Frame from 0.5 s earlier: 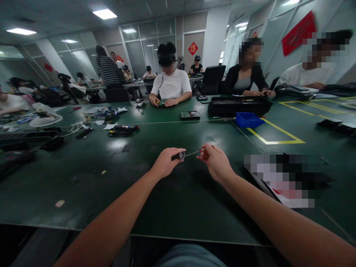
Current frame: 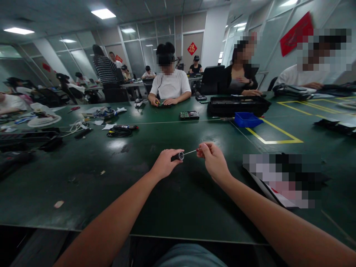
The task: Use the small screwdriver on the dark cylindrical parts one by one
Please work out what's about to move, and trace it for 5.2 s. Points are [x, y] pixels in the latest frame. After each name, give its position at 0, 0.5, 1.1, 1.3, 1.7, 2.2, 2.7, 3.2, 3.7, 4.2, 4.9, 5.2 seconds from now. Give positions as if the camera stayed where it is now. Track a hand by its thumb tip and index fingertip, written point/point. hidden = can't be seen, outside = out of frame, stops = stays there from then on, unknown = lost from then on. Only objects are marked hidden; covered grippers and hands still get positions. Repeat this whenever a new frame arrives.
dark cylindrical part with silver rim: [179, 156] [178, 156] [177, 156] [178, 156] [179, 156] [179, 156] [178, 156] [177, 155] [178, 156] [178, 156] [178, 156] [170, 147]
left hand: [181, 160]/[185, 151] [181, 160]/[184, 151] [180, 160]/[183, 151] [181, 161]/[184, 151] [182, 160]/[185, 151] [182, 160]/[185, 150] [182, 160]/[184, 150] [181, 159]/[183, 150] [181, 160]/[184, 151] [181, 160]/[184, 151] [182, 161]/[183, 152] [173, 147]/[174, 141]

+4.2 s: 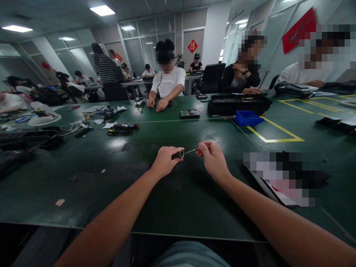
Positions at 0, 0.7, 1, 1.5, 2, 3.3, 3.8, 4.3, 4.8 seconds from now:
dark cylindrical part with silver rim: [179, 154] [178, 155] [170, 145] [174, 149] [180, 151] hidden hidden hidden [64, 155]
left hand: [182, 159]/[184, 150] [182, 160]/[184, 151] [174, 146]/[174, 139] [180, 149]/[182, 150] [186, 153]/[186, 154] unknown

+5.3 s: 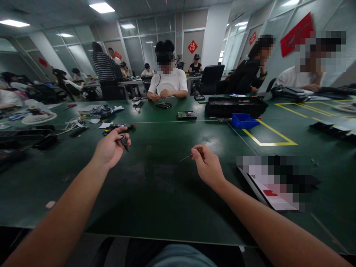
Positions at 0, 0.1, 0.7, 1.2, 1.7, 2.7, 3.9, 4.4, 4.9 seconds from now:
small red-handled screwdriver: [189, 156] [189, 156] [190, 153] [191, 151] [191, 151] [189, 154] [193, 152] [190, 152] [193, 150]
dark cylindrical part with silver rim: [122, 140] [135, 141] [178, 159] [173, 155] stops
left hand: [124, 137]/[126, 130] [136, 138]/[139, 129] [177, 164]/[184, 154] [177, 159]/[179, 151] stops
right hand: [193, 150]/[191, 153] [193, 150]/[191, 153] [191, 151]/[189, 151] [198, 146]/[195, 147] [197, 147]/[194, 147] [194, 150]/[189, 153] [201, 144]/[198, 148] [196, 147]/[194, 148] [200, 145]/[197, 147]

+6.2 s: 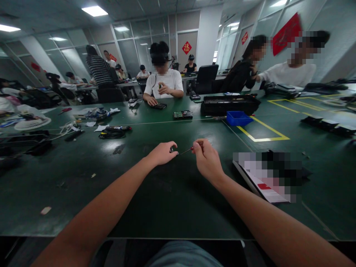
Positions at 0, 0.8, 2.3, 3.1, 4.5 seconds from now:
dark cylindrical part with silver rim: [172, 150] [116, 148] [27, 172] [148, 149] [171, 155]
left hand: [177, 153]/[177, 148] [121, 139]/[122, 140] [22, 170]/[22, 168] [148, 145]/[151, 139] [174, 160]/[177, 150]

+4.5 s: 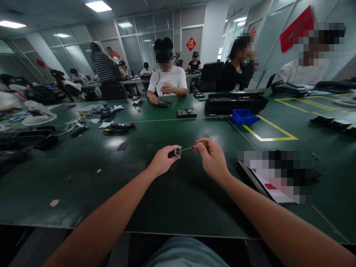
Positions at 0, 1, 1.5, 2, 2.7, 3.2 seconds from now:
small red-handled screwdriver: [192, 148] [191, 151] [192, 147] [196, 148] [202, 140] [202, 140]
left hand: [179, 157]/[182, 148] [180, 158]/[183, 149] [179, 156]/[181, 147] [181, 160]/[185, 151] [184, 153]/[184, 151] [195, 158]/[195, 160]
right hand: [198, 143]/[195, 143] [197, 144]/[192, 149] [197, 143]/[196, 144] [203, 140]/[200, 144] [212, 136]/[209, 137] [213, 137]/[209, 138]

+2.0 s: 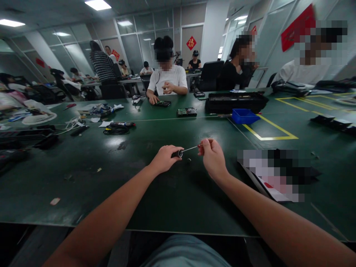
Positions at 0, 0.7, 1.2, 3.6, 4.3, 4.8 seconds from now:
small red-handled screwdriver: [196, 147] [202, 138] [202, 139] [198, 142] [198, 142] [190, 154]
dark cylindrical part with silver rim: [178, 154] [178, 149] hidden [36, 160] [143, 140] [175, 157]
left hand: [181, 158]/[184, 150] [184, 151]/[184, 150] [195, 157]/[195, 159] [35, 156]/[38, 154] [143, 137]/[146, 130] [175, 160]/[181, 155]
right hand: [203, 138]/[200, 143] [212, 134]/[209, 136] [213, 135]/[209, 136] [207, 137]/[203, 138] [206, 137]/[203, 139] [192, 144]/[192, 149]

